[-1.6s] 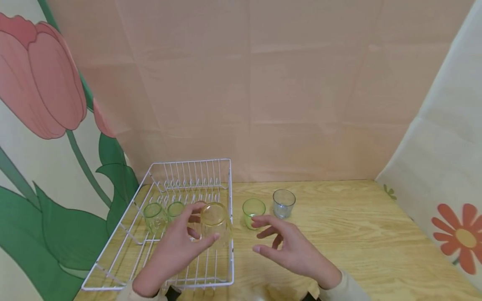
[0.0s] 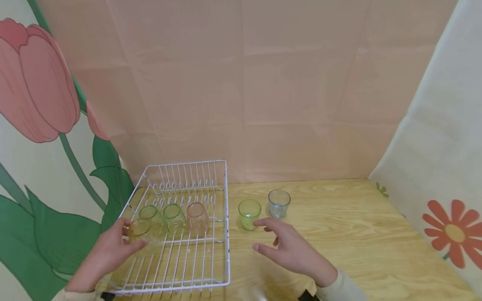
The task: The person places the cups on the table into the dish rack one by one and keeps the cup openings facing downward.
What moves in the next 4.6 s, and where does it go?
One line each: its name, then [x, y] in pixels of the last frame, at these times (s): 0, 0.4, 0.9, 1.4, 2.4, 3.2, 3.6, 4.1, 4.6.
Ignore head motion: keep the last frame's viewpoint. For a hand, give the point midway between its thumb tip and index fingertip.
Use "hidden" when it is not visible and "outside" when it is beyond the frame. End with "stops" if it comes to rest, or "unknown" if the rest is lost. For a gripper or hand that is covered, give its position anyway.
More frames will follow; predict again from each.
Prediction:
left hand: [153, 233] [150, 238] [153, 242] [151, 239] [145, 232] [190, 226] [203, 230] [225, 238] [235, 241]
right hand: [265, 235] [266, 239] [264, 243] [263, 242] [263, 236] [276, 210] [273, 206] [271, 206] [270, 208]

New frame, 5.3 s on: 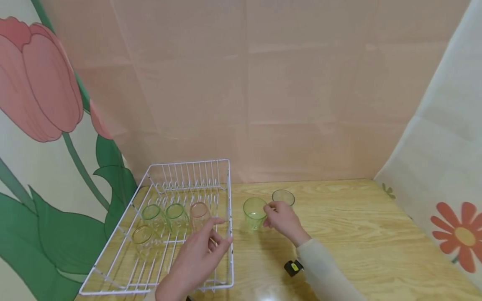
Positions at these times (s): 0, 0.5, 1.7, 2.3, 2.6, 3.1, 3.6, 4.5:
green glass cup: [255, 214] [254, 214] [248, 224] [248, 225] [250, 227] [251, 229] [247, 229] [245, 230]
left hand: [243, 229] [247, 226] [251, 222] [250, 224] [252, 227] [254, 227] [247, 222] [247, 224]
right hand: [276, 208] [275, 209] [269, 216] [269, 210] [270, 208] [270, 209] [266, 213] [264, 217]

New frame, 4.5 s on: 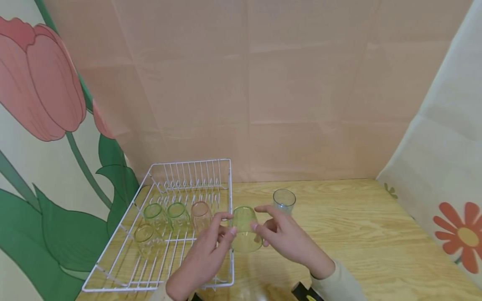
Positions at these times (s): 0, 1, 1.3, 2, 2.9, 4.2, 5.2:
green glass cup: [246, 229] [245, 229] [244, 228] [242, 230] [241, 230] [241, 232] [237, 235]
right hand: [264, 217] [264, 218] [263, 220] [261, 223] [260, 225] [257, 232] [255, 236]

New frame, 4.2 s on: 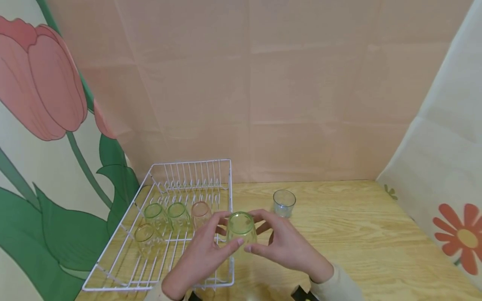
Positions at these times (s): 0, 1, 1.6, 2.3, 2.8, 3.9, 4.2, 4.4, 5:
green glass cup: [241, 232] [237, 235] [208, 230] [180, 234] [173, 238] stops
left hand: [251, 226] [249, 231] [220, 226] [190, 229] [182, 234] stops
right hand: [256, 232] [255, 236] [261, 230] [279, 217] [283, 216] [283, 218] [283, 218] [283, 218] [287, 215]

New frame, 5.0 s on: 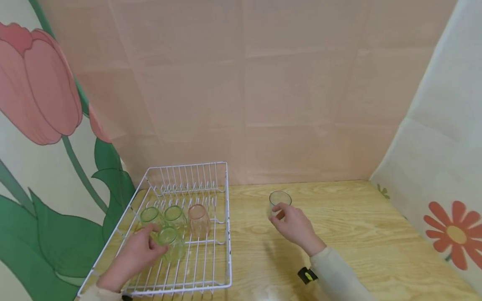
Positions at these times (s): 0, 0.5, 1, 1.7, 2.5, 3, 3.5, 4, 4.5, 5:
blue-grey glass cup: [280, 201] [280, 201] [280, 201] [280, 201] [279, 206] [271, 209] [261, 210] [252, 221] [247, 226] [246, 227]
left hand: [178, 238] [175, 243] [184, 242] [202, 233] [227, 239] [234, 227] [238, 219] [246, 219] [249, 221] [251, 223]
right hand: [283, 215] [292, 211] [302, 202] [301, 202] [299, 204] [293, 204] [283, 205] [274, 214] [268, 219] [267, 217]

